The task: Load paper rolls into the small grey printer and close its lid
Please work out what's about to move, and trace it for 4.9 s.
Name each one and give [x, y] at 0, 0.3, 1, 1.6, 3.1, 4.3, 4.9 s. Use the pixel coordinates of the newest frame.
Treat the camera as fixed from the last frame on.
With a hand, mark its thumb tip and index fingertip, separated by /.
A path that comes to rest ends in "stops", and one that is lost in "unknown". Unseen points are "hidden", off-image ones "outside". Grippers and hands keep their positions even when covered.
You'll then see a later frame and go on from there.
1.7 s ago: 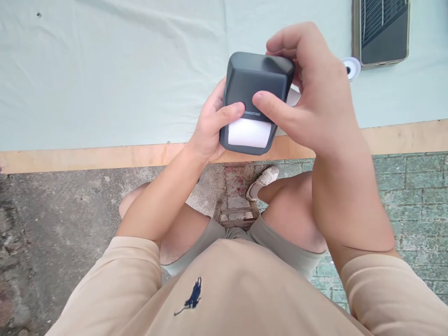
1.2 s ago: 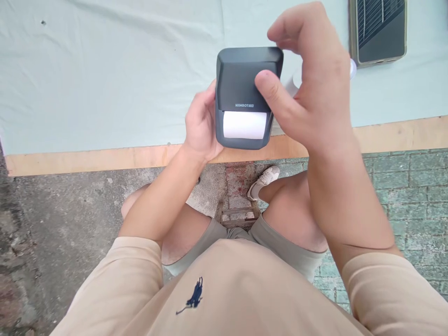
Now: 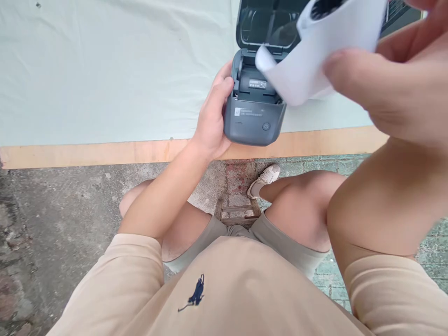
thin paper roll with wide black core: [333, 39] [309, 123] [304, 127] stops
thick paper roll with narrow core: [359, 64] [359, 64] hidden [271, 74] [257, 127] [257, 82] [268, 98]
left hand: [228, 78]/[248, 63] [223, 69]/[245, 77] [233, 72]/[250, 55] [228, 71]/[257, 57] [244, 84]/[251, 58] [226, 74]/[252, 54] [254, 93]/[261, 60]
right hand: [329, 79]/[306, 61] [310, 143]/[316, 122] [308, 144]/[303, 124] [270, 91]/[266, 59] [275, 51]/[271, 8] [290, 53]/[274, 58] [284, 101]/[288, 97]

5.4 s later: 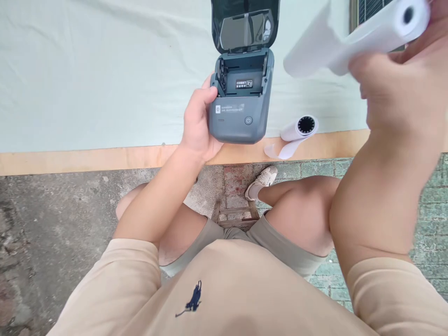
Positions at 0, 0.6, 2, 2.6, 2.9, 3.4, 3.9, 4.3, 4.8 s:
small grey printer: [241, 97] [244, 100] [248, 106] [243, 100] [241, 100] [238, 101] [239, 96] [243, 104] [245, 109]
thin paper roll with wide black core: [298, 129] [322, 140] [255, 99] [240, 130] [235, 130] [233, 129] [232, 125] [245, 93] [252, 103]
thick paper roll with narrow core: [378, 35] [330, 78] stops
left hand: [219, 85]/[234, 77] [224, 85]/[237, 72] [236, 106]/[241, 68] [224, 90]/[239, 77] [226, 88]/[236, 82] [222, 88]/[233, 82] [215, 85]/[229, 89] [219, 86]/[236, 88] [229, 95]/[243, 82]
right hand: [341, 75]/[343, 54] [304, 147]/[306, 128] unknown

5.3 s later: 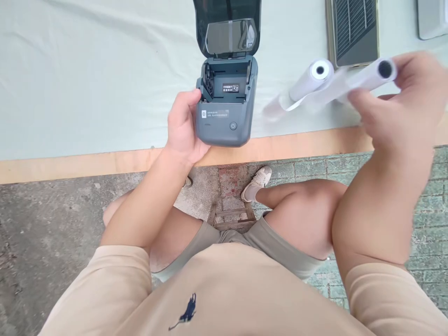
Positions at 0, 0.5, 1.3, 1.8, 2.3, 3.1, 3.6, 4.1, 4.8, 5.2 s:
small grey printer: [226, 102] [225, 102] [229, 111] [229, 114] [227, 113] [227, 109] [227, 109] [233, 122] [220, 103] [221, 104]
thin paper roll with wide black core: hidden hidden [335, 98] [335, 98] [335, 98] [335, 98] [335, 98] [335, 98] [335, 98] [374, 82]
thick paper roll with narrow core: [310, 80] [309, 80] [229, 104] [230, 107] [226, 105] [223, 136] [229, 97] [251, 113] [296, 109] [296, 109]
left hand: [197, 84]/[222, 85] [200, 86]/[220, 84] [213, 101]/[223, 85] [215, 105]/[227, 83] [201, 97]/[221, 91] [198, 90]/[215, 90] [195, 83]/[220, 85] [227, 111]/[236, 95] [195, 88]/[216, 90] [198, 87]/[216, 89]

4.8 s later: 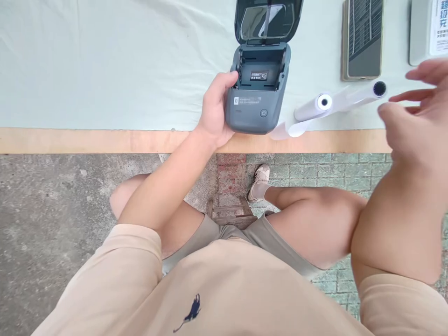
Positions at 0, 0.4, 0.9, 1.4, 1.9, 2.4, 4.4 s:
small grey printer: [257, 89] [259, 90] [259, 98] [265, 98] [270, 97] [263, 90] [254, 89]
thin paper roll with wide black core: [364, 94] [412, 77] [272, 84] [269, 93] [261, 124] [257, 114] [391, 27]
left hand: [236, 71]/[258, 75] [240, 71]/[260, 74] [248, 82]/[263, 78] [256, 93]/[262, 75] [258, 82]/[271, 71] [243, 75]/[259, 62] [239, 56]/[253, 74]
right hand: [361, 116]/[389, 76] [383, 96]/[394, 55] [265, 93]/[258, 73] unknown

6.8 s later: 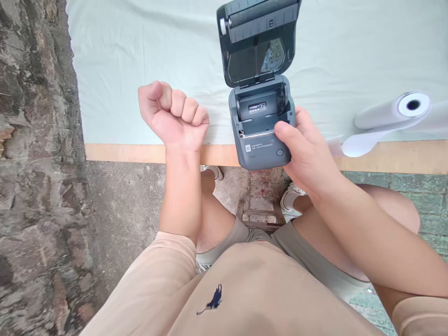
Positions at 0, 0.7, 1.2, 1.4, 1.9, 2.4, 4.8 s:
small grey printer: [261, 123] [260, 123] [260, 122] [258, 123] [270, 112] stops
left hand: [145, 76]/[165, 112] [158, 75]/[162, 120] [136, 80]/[157, 104] [160, 98]/[159, 96] unknown
right hand: [273, 124]/[272, 112] [273, 123]/[274, 111] [274, 121]/[272, 112] [276, 122]/[271, 112] [280, 117]/[285, 107] stops

